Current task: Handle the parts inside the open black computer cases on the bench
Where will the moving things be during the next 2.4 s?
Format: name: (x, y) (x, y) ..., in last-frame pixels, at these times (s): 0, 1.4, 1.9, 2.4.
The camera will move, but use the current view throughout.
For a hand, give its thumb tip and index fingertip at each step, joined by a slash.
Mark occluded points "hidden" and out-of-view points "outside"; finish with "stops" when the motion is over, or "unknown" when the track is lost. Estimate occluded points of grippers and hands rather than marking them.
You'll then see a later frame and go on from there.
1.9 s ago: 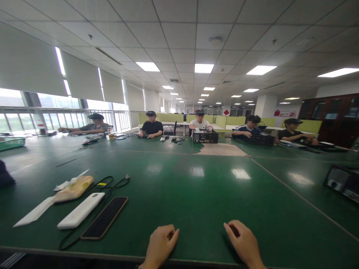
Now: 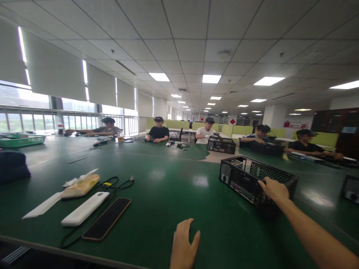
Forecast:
black computer case with yellow-labelled power supply and blue card: (257, 183) (243, 211) (241, 210) (243, 215)
left hand: (197, 231)/(193, 220) (224, 240)/(221, 236) stops
right hand: (259, 180)/(264, 185) outside/(280, 257) unknown

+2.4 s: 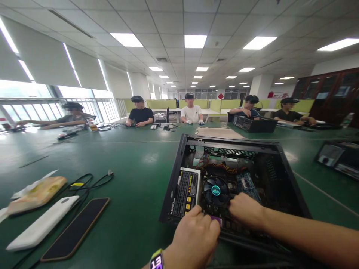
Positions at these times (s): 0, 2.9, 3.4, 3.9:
black computer case with yellow-labelled power supply and blue card: (233, 194) (222, 185) (220, 185) (222, 183)
right hand: (234, 216)/(235, 216) (227, 172)/(226, 174) (224, 176)/(223, 175) (224, 176)/(225, 175)

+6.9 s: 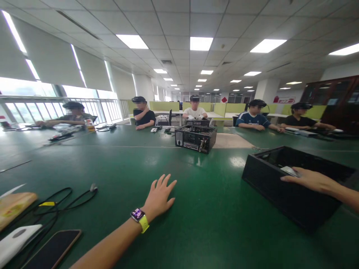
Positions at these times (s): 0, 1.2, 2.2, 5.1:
black computer case with teal fan: (297, 183) (205, 232) (193, 194) (198, 139)
left hand: (172, 198)/(177, 181) (198, 208)/(200, 203) (160, 218)/(166, 201) (159, 199)/(153, 216)
right hand: (283, 174)/(290, 171) (210, 207)/(208, 205) unknown

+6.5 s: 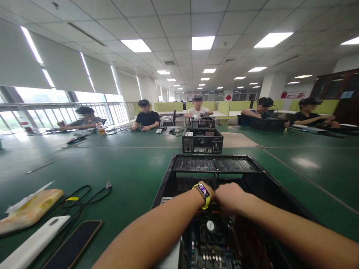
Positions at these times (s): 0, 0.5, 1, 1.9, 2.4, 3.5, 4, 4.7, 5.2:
black computer case with silver power supply and drive bracket: (224, 213) (228, 206) (206, 182) (192, 142) (199, 125) stops
left hand: (209, 207)/(209, 204) (213, 203)/(206, 195) (170, 224)/(177, 212) (187, 197)/(186, 181) (186, 194)/(186, 183) (182, 217)/(171, 225) unknown
right hand: (223, 210)/(222, 205) (218, 211)/(219, 204) (218, 209)/(224, 204) (195, 141)/(200, 140) (203, 147)/(207, 142) (205, 216)/(213, 228) unknown

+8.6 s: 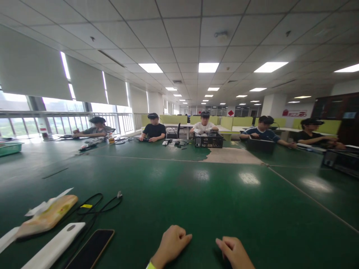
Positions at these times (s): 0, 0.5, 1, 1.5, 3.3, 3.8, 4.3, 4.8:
black computer case with yellow-labelled power supply and blue card: hidden (339, 204) (339, 204) (301, 212) (231, 227) (224, 217) (219, 187) (208, 146)
right hand: (216, 239)/(224, 257) (216, 239)/(225, 258) (216, 241)/(223, 260) (282, 195)/(287, 203) (229, 226)/(227, 217) unknown

